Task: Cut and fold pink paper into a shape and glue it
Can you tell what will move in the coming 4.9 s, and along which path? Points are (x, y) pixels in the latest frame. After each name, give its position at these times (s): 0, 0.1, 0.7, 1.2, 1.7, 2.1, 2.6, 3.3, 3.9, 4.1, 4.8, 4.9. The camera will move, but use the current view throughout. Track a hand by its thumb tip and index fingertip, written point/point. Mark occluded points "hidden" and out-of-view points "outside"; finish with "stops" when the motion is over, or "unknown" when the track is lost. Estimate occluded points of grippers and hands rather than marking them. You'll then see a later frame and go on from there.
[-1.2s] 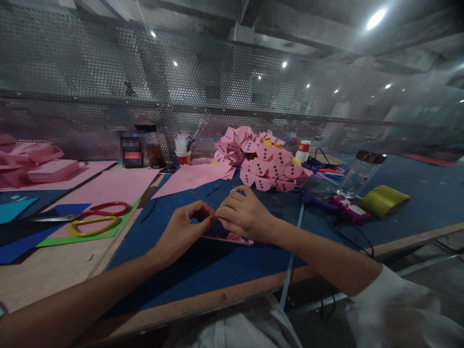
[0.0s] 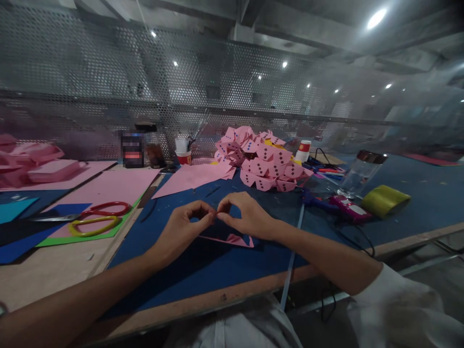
pink paper glasses: (229, 239) (229, 239) (230, 239) (230, 239) (229, 239) (229, 237) (229, 237) (229, 237) (225, 238) (218, 235) (203, 226) (200, 225)
left hand: (217, 213)/(214, 219) (217, 214)/(214, 220) (216, 215)/(214, 218) (217, 216)/(215, 220) (216, 215)/(214, 219) (217, 214)/(213, 219) (218, 212)/(213, 219) (218, 214)/(215, 219) (216, 209)/(211, 217) (209, 201)/(205, 208) (196, 190)/(193, 195) (196, 189)/(193, 190)
right hand: (219, 216)/(220, 213) (220, 217)/(220, 213) (221, 217)/(220, 216) (223, 218)/(221, 218) (221, 216)/(220, 216) (220, 212)/(220, 214) (220, 210)/(222, 215) (219, 210)/(222, 214) (225, 198)/(223, 208) (228, 193)/(228, 208) (228, 217)/(225, 214) (226, 216)/(225, 213)

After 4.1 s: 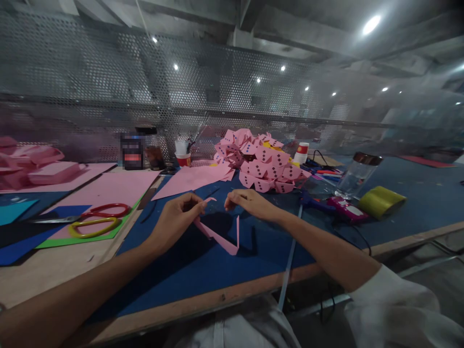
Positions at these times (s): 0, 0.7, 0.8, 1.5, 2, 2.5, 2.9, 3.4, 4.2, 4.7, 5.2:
pink paper glasses: (218, 236) (203, 227) (200, 226) (201, 217) (200, 210) (200, 210) (195, 210) (195, 210) (195, 210) (198, 210) (199, 211)
left hand: (209, 202)/(204, 209) (195, 192)/(192, 196) (196, 191)/(192, 191) (210, 214)/(213, 213) (214, 216)/(216, 218) (214, 218)/(216, 220) (212, 212)/(211, 216) (212, 213)/(212, 216) stops
right hand: (227, 194)/(227, 209) (227, 218)/(224, 215) (225, 217)/(224, 214) (223, 209)/(223, 208) (220, 216)/(220, 215) (217, 214)/(219, 218) (219, 209)/(220, 208) (218, 214)/(218, 212) (218, 214)/(215, 210) (217, 216)/(216, 214) (218, 215)/(218, 214)

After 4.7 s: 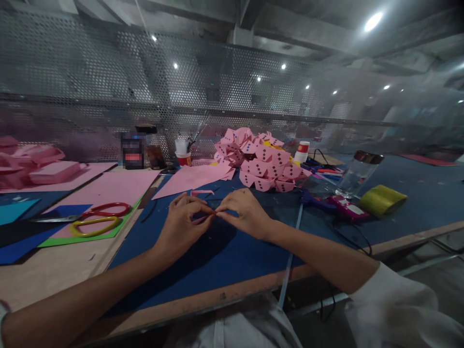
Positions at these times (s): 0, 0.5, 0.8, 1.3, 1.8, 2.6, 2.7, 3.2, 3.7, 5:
pink paper glasses: (198, 209) (199, 210) (199, 210) (198, 210) (198, 210) (200, 209) (200, 211) (209, 211) (210, 206) (213, 203)
left hand: (213, 215)/(214, 215) (214, 215)/(213, 215) (212, 215)/(213, 215) (211, 212)/(211, 214) (211, 211)/(210, 215) (207, 205)/(213, 209) (197, 198)/(209, 199) (197, 202)/(204, 203) (199, 202)/(206, 200) (192, 199)/(198, 196)
right hand: (217, 215)/(216, 213) (218, 214)/(218, 213) (220, 214)/(219, 215) (219, 211)/(219, 213) (219, 214)/(219, 215) (218, 213)/(220, 216) (219, 211)/(222, 215) (229, 200)/(222, 202) (224, 203)/(221, 199) (234, 194)/(230, 194)

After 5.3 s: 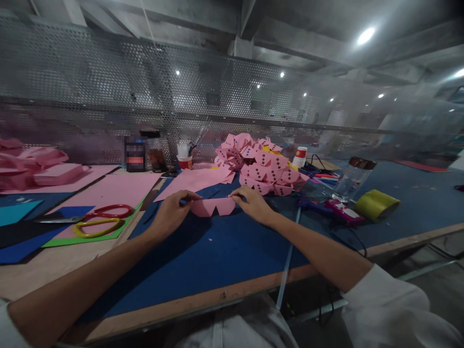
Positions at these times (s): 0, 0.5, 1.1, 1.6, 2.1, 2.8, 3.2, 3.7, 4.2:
pink paper glasses: (214, 205) (214, 205) (216, 207) (214, 204) (210, 213) (203, 226) stops
blue hot glue gun: (312, 206) (312, 206) (308, 200) (306, 203) (305, 198) (256, 195) stops
pink paper sheet: (196, 181) (196, 181) (196, 181) (196, 181) (196, 181) (196, 181) (198, 175) (199, 171) (199, 176)
right hand: (234, 197)/(230, 197) (235, 195)/(230, 194) (308, 202)/(308, 193) (310, 207)/(312, 201) (307, 205)/(303, 193) (260, 204)/(256, 192) (257, 204)/(256, 195) stops

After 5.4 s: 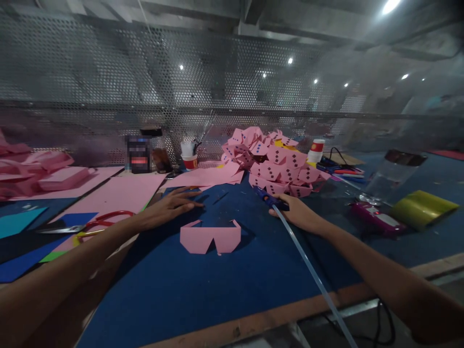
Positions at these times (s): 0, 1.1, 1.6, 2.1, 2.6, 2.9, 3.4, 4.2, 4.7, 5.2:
left hand: (195, 206)/(204, 205) (174, 204)/(179, 197) (151, 209)/(168, 213) (160, 206)/(175, 203) (194, 212)/(202, 204) (192, 202)/(200, 199) (191, 198)/(189, 198) (200, 192)/(205, 188) (182, 191)/(185, 187) (147, 219)/(153, 218)

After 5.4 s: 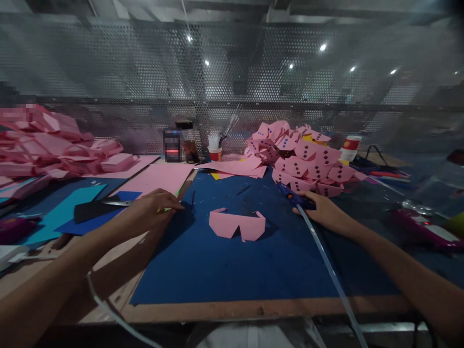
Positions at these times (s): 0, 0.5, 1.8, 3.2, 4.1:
left hand: (177, 208)/(184, 209) (189, 215)/(190, 215) (212, 193)/(208, 195) (165, 181)/(169, 182) (210, 221)/(220, 202)

